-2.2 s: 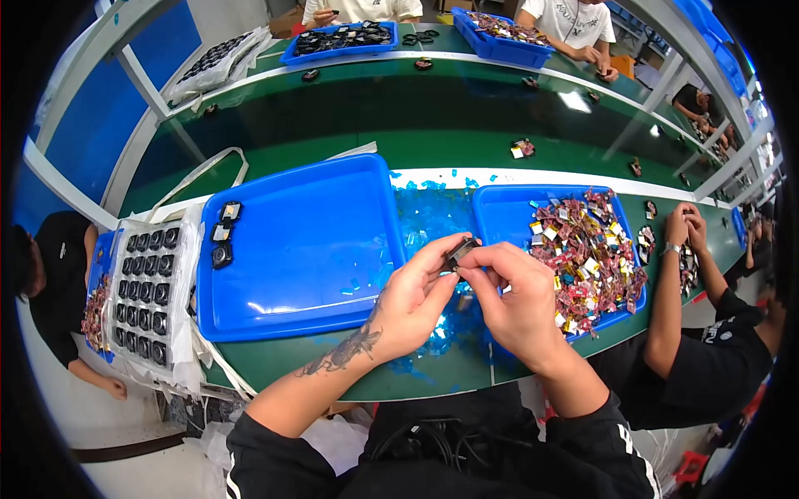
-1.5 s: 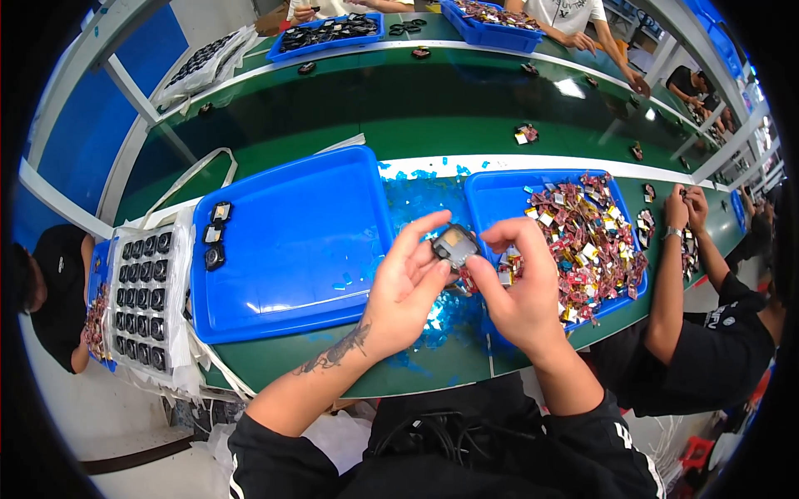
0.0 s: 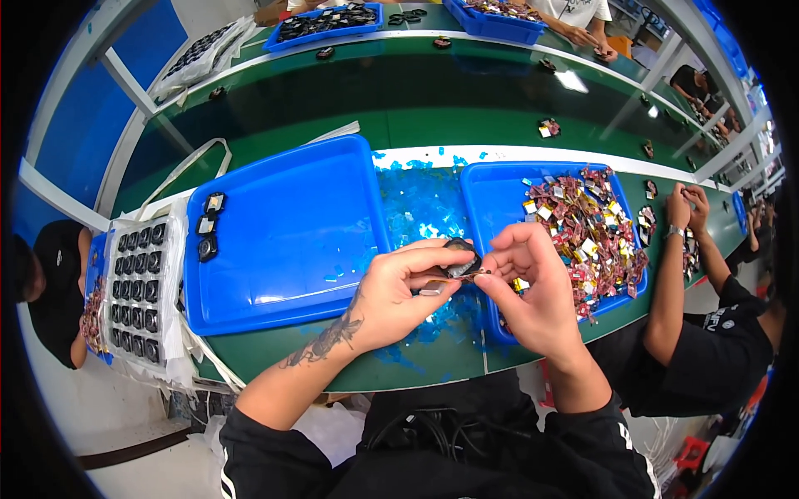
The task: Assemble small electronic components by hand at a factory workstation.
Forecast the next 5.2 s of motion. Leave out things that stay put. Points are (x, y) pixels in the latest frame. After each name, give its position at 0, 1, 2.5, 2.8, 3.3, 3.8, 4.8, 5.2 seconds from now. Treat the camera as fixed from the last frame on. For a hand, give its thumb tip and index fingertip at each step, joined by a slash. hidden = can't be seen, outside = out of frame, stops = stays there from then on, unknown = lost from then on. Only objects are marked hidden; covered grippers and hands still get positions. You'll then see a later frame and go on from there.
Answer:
black square watch casing: (459, 257) (397, 246) (509, 111) stops
black square watch casing: (207, 248) (207, 248) (396, 212) (428, 229) (407, 240) (432, 245) (454, 243) (459, 251)
red circuit board with battery: hidden hidden hidden (494, 277) (448, 266) (479, 253) (492, 270) (494, 285)
left hand: (453, 287)/(468, 255) (435, 252)/(410, 186) (402, 216)/(396, 171) (452, 250)/(465, 244) (445, 257)/(443, 261) (433, 254)/(454, 224) (446, 274)/(455, 224) (450, 281)/(463, 232)
right hand: (482, 279)/(499, 247) (463, 221)/(460, 181) (561, 167)/(566, 161) (510, 233)/(516, 233) (480, 263)/(479, 249) (500, 250)/(499, 240) (458, 259)/(462, 254) (464, 267)/(469, 265)

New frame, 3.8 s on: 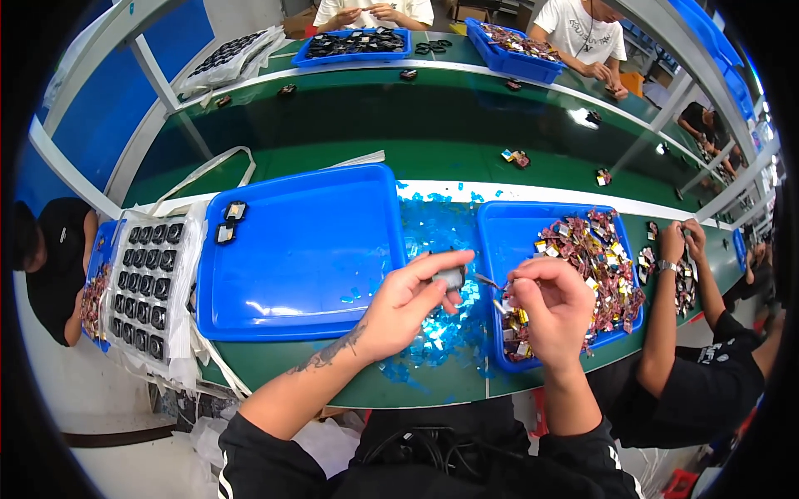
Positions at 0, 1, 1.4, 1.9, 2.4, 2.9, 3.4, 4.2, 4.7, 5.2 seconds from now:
black square watch casing: (449, 276) (470, 276) (475, 283) (471, 287) (463, 267) (466, 287) (471, 293) (466, 299) (442, 278) (459, 161)
red circuit board with battery: (492, 287) (503, 303) (505, 315) (490, 306) (475, 297) (487, 313) (489, 305) (476, 309) (443, 287) (455, 161)
left hand: (450, 284)/(471, 258) (460, 303)/(471, 258) (463, 310)/(478, 266) (460, 308)/(468, 263) (453, 296)/(472, 270) (463, 316)/(479, 295) (468, 315)/(479, 290) (467, 312)/(485, 283) (456, 288)/(458, 258) (234, 246)/(226, 229)
right hand: (512, 285)/(512, 276) (472, 290)/(476, 286) (478, 298)/(483, 297) (469, 300)/(472, 293) (489, 300)/(491, 286) (492, 306)/(487, 299) (485, 309)/(497, 287) (476, 301)/(499, 281) (465, 284)/(467, 250) (453, 164)/(465, 151)

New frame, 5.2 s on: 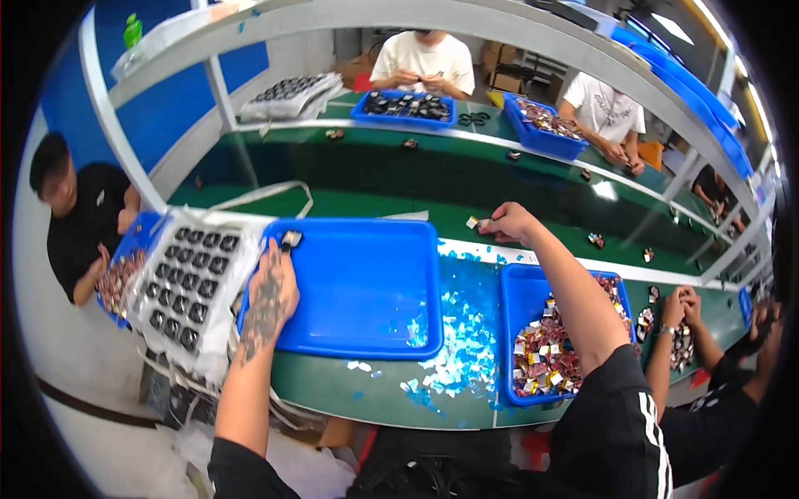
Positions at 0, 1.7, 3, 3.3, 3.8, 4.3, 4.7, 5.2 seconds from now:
black square watch casing: (487, 226) (596, 245) stops
black square watch casing: (280, 252) (467, 347) (457, 326) (470, 316) (487, 311) (496, 311) (496, 314) (488, 301)
red circuit board with battery: (483, 226) (596, 245) stops
red circuit board with battery: hidden (522, 325) (498, 311) (499, 313) (494, 322) (494, 329) (496, 335) (488, 323)
left hand: (280, 268)/(273, 251) (484, 357)/(501, 349) (481, 333)/(479, 326) (480, 332)/(483, 305) (475, 325)/(479, 292) (477, 332)/(484, 303) (473, 335)/(482, 308) (466, 309)/(472, 286)
right hand: (481, 227)/(492, 217) (504, 324)/(496, 320) (502, 331)/(504, 325) (504, 321)/(503, 312) (495, 324)/(500, 319) (493, 328)/(497, 325) (489, 331)/(509, 331) (475, 347)/(498, 320)

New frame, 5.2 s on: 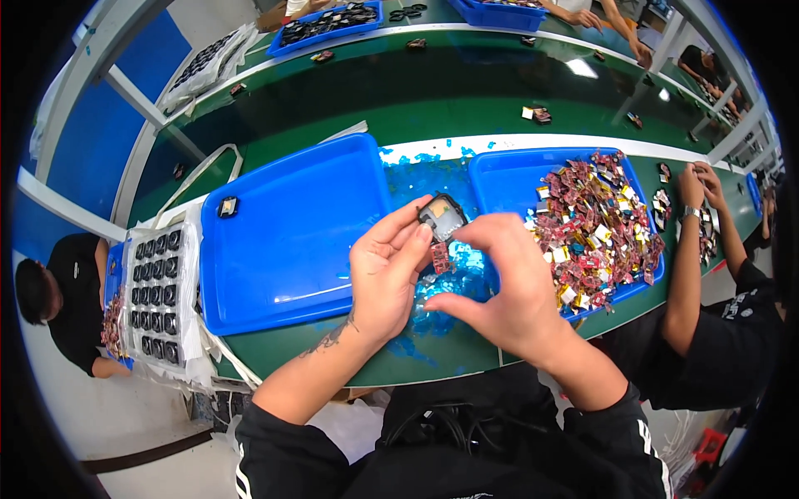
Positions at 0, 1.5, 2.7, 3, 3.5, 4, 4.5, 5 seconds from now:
black square watch casing: (442, 218) (456, 254) (416, 133) (468, 107) (503, 100) stops
black square watch casing: (228, 207) (228, 207) (228, 207) (229, 211) (265, 215) (417, 196) (423, 217) (423, 223)
red circuit board with battery: (439, 256) (465, 259) (412, 134) (465, 106) (503, 100) stops
left hand: (426, 231)/(430, 198) (461, 277)/(465, 242) (332, 200)/(321, 169) (252, 221)/(239, 209) (254, 218)/(259, 190) (418, 200)/(416, 191) (425, 215)/(427, 204) (430, 221)/(434, 212)
right hand: (448, 279)/(467, 239) (482, 267)/(498, 246) (469, 143)/(471, 112) (456, 122)/(474, 103) (550, 153)/(549, 147) (554, 193)/(556, 188) (536, 224)/(534, 210) (536, 212)/(534, 207)

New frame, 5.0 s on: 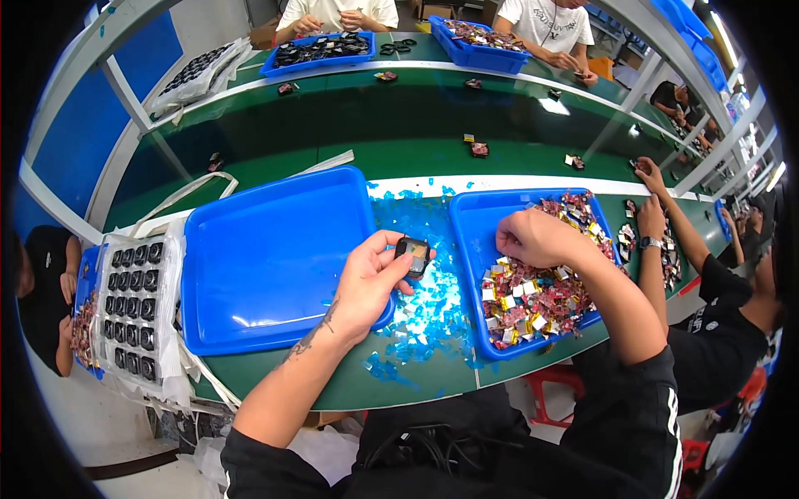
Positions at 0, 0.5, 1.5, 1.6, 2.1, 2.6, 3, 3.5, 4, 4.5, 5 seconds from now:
black square watch casing: (412, 256) (415, 258) (432, 270) (424, 269) (397, 249) (428, 258) (387, 247) (397, 252) (395, 252) (424, 282) (454, 267)
red circuit board with battery: hidden hidden hidden hidden (437, 258) (427, 263) (419, 266) (426, 284) (419, 283) (412, 304) (453, 299)
left hand: (414, 254)/(416, 245) (414, 256)/(417, 247) (467, 275)/(461, 274) (459, 270)/(453, 271) (430, 275)/(430, 268) (460, 259)/(457, 263) (419, 261)/(420, 259) (425, 263)/(429, 264) (417, 261)/(427, 265) (396, 265)/(406, 265) (437, 279)/(438, 244)
right hand: (508, 247)/(507, 243) (505, 245)/(512, 241) (487, 253)/(487, 256) (481, 252)/(485, 251) (445, 255)/(441, 242) (490, 270)/(491, 267) (448, 249)/(444, 240) (437, 247)/(439, 248) (449, 261)/(435, 244) (428, 274)/(424, 265) (465, 285)/(462, 270)

